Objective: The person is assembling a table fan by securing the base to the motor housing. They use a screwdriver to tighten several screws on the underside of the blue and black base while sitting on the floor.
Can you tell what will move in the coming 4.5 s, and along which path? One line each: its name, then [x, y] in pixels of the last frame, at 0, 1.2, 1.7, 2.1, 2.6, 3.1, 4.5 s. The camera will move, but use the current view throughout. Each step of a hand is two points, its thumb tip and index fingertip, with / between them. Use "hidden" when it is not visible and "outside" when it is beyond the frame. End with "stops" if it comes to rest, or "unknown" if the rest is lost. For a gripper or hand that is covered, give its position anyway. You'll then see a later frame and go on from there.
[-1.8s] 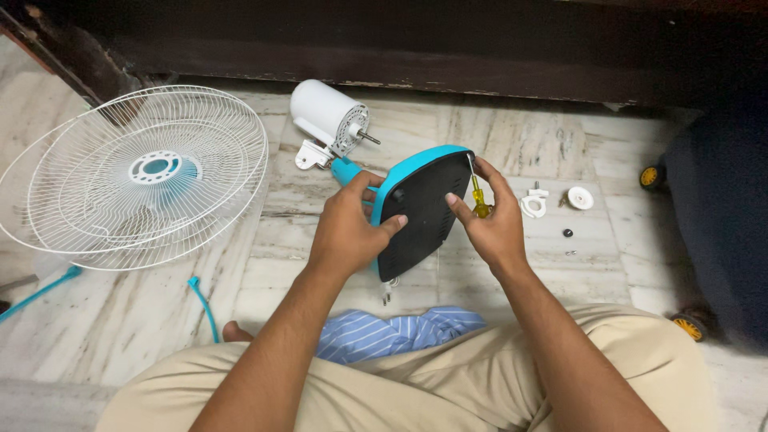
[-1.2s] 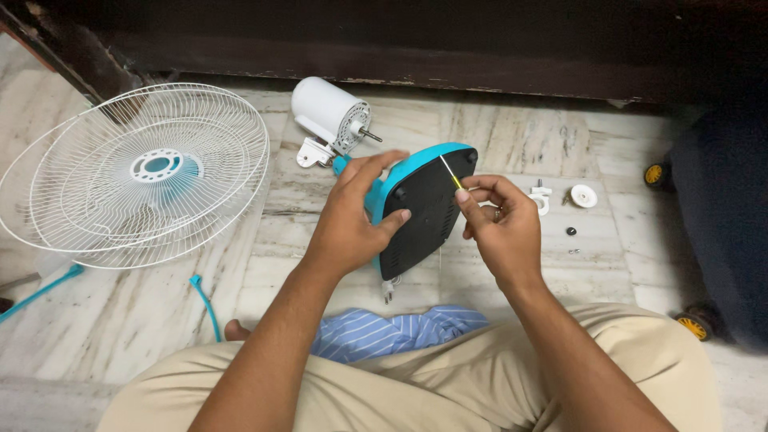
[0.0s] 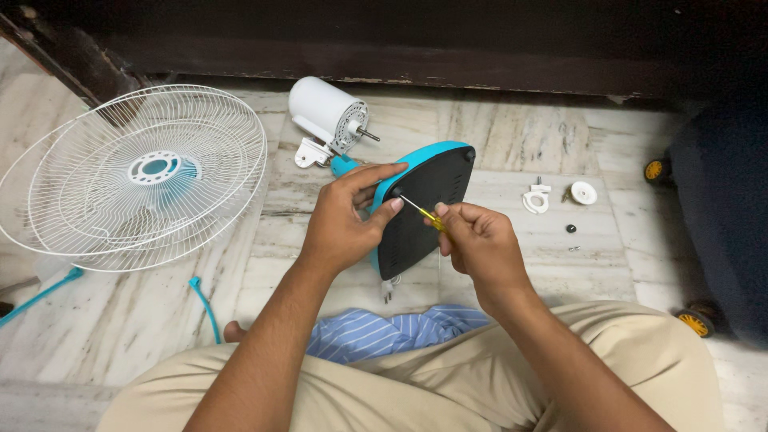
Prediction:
left hand: [400, 205]/[406, 167] [403, 205]/[404, 163] [402, 205]/[405, 164] [403, 207]/[404, 163] [403, 208]/[405, 163] [405, 199]/[405, 193] [404, 199]/[397, 181]
right hand: [442, 208]/[429, 227] [432, 207]/[426, 212] [427, 214]/[428, 204] [426, 214]/[426, 202] [424, 222]/[419, 206] [423, 218]/[432, 191] [430, 220]/[443, 208]

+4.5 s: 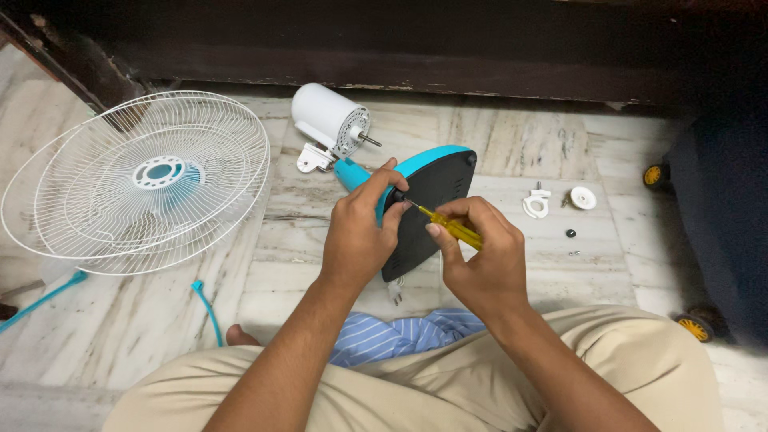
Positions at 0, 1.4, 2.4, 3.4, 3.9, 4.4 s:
left hand: [406, 205]/[400, 186] [414, 210]/[413, 197] [409, 201]/[411, 196] [407, 201]/[394, 178] [406, 200]/[395, 179] [413, 202]/[406, 189]
right hand: [432, 225]/[445, 213] [431, 219]/[433, 202] [451, 221]/[450, 213] [446, 223]/[452, 215] stops

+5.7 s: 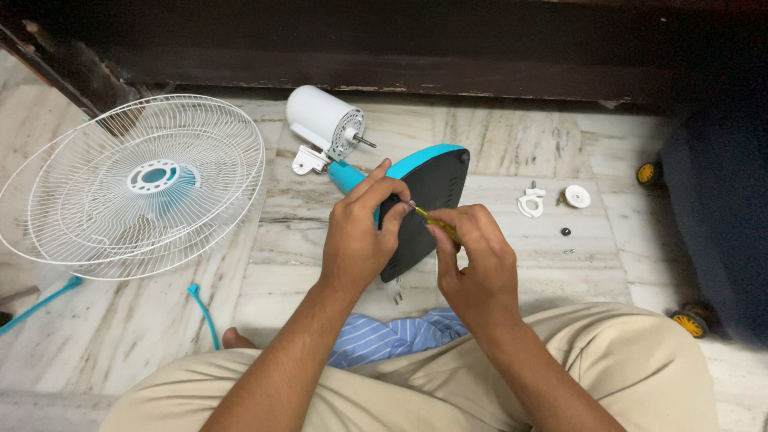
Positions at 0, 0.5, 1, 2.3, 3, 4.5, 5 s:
right hand: [433, 227]/[435, 214] [432, 223]/[446, 202] [430, 225]/[436, 214] [435, 229]/[435, 217] [447, 219]/[445, 215] [435, 225]/[439, 211] [431, 227]/[436, 210]

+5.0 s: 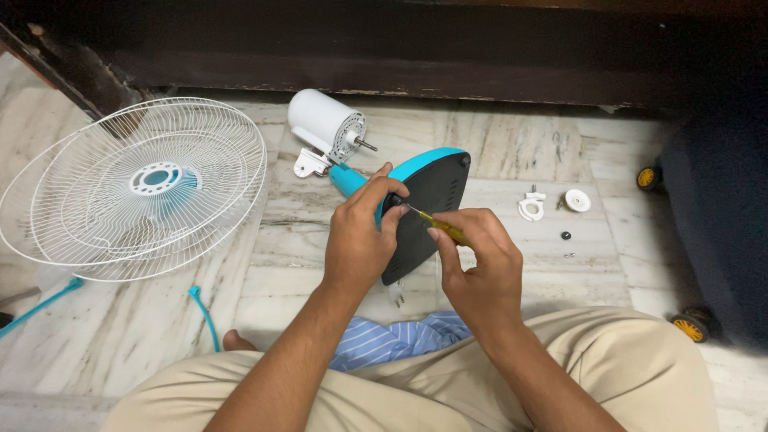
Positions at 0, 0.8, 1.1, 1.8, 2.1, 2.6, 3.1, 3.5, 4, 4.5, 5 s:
yellow-handled screwdriver: [437, 223] [453, 216] [457, 215] [451, 217] [451, 217] [456, 213] [456, 212] [456, 214] [457, 215] [452, 228] [447, 228]
left hand: [402, 209]/[400, 193] [398, 210]/[400, 194] [398, 208]/[400, 197] [404, 210]/[408, 200] [406, 212]/[413, 196] [403, 212]/[412, 196] [402, 211]/[415, 199] [404, 210]/[415, 194] [410, 212]/[411, 194] stops
right hand: [433, 230]/[438, 213] [449, 218]/[454, 204] [459, 213]/[454, 207] [455, 216]/[448, 211] [456, 216]/[449, 213] [467, 211]/[455, 203] [467, 214]/[454, 203] [465, 215]/[453, 203] [471, 213]/[455, 210] [465, 219]/[451, 234] [460, 215]/[445, 239]

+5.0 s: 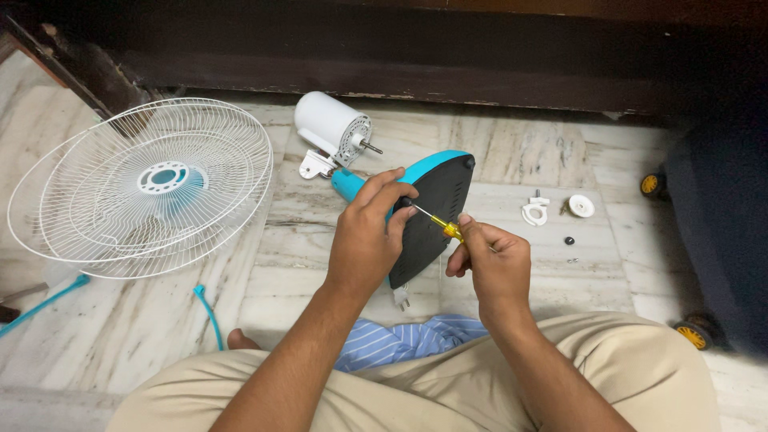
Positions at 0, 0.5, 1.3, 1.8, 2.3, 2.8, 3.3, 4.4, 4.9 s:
yellow-handled screwdriver: [451, 229] [452, 226] [466, 222] [456, 223] [451, 230] [453, 231] [453, 231] [462, 223] [461, 224]
right hand: [464, 217]/[449, 241] [452, 228]/[450, 215] [460, 228]/[468, 210] [459, 223]/[454, 221] [450, 225]/[445, 221] [450, 226]/[447, 219] [450, 227]/[448, 219] [456, 233]/[453, 227] [454, 234]/[453, 229]

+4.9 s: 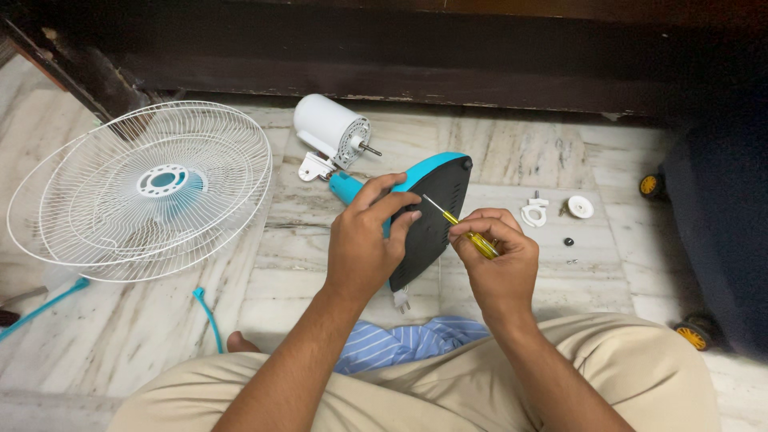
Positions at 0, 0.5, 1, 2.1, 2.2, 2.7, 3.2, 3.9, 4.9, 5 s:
yellow-handled screwdriver: [460, 226] [461, 225] [468, 225] [473, 226] [474, 226] [481, 225] [476, 226] [473, 225] [610, 215] [601, 221]
small black rubber foot: hidden hidden hidden [437, 227] [438, 227] [441, 225] hidden hidden [585, 227] [578, 235]
left hand: [415, 215]/[415, 203] [412, 219]/[426, 206] [410, 218]/[430, 203] [433, 232]/[440, 221] [437, 235]/[440, 222] [442, 234]/[430, 225] [437, 233]/[428, 227] [437, 231]/[427, 226] [433, 225]/[423, 221] [432, 225]/[424, 220]
right hand: [453, 235]/[452, 231] [453, 232]/[455, 227] [457, 222]/[453, 225] [451, 227]/[446, 234] [452, 226]/[450, 235] [454, 225]/[450, 229] [450, 225]/[446, 228] [449, 223]/[443, 230] [589, 225]/[603, 228] [584, 235]/[600, 241]

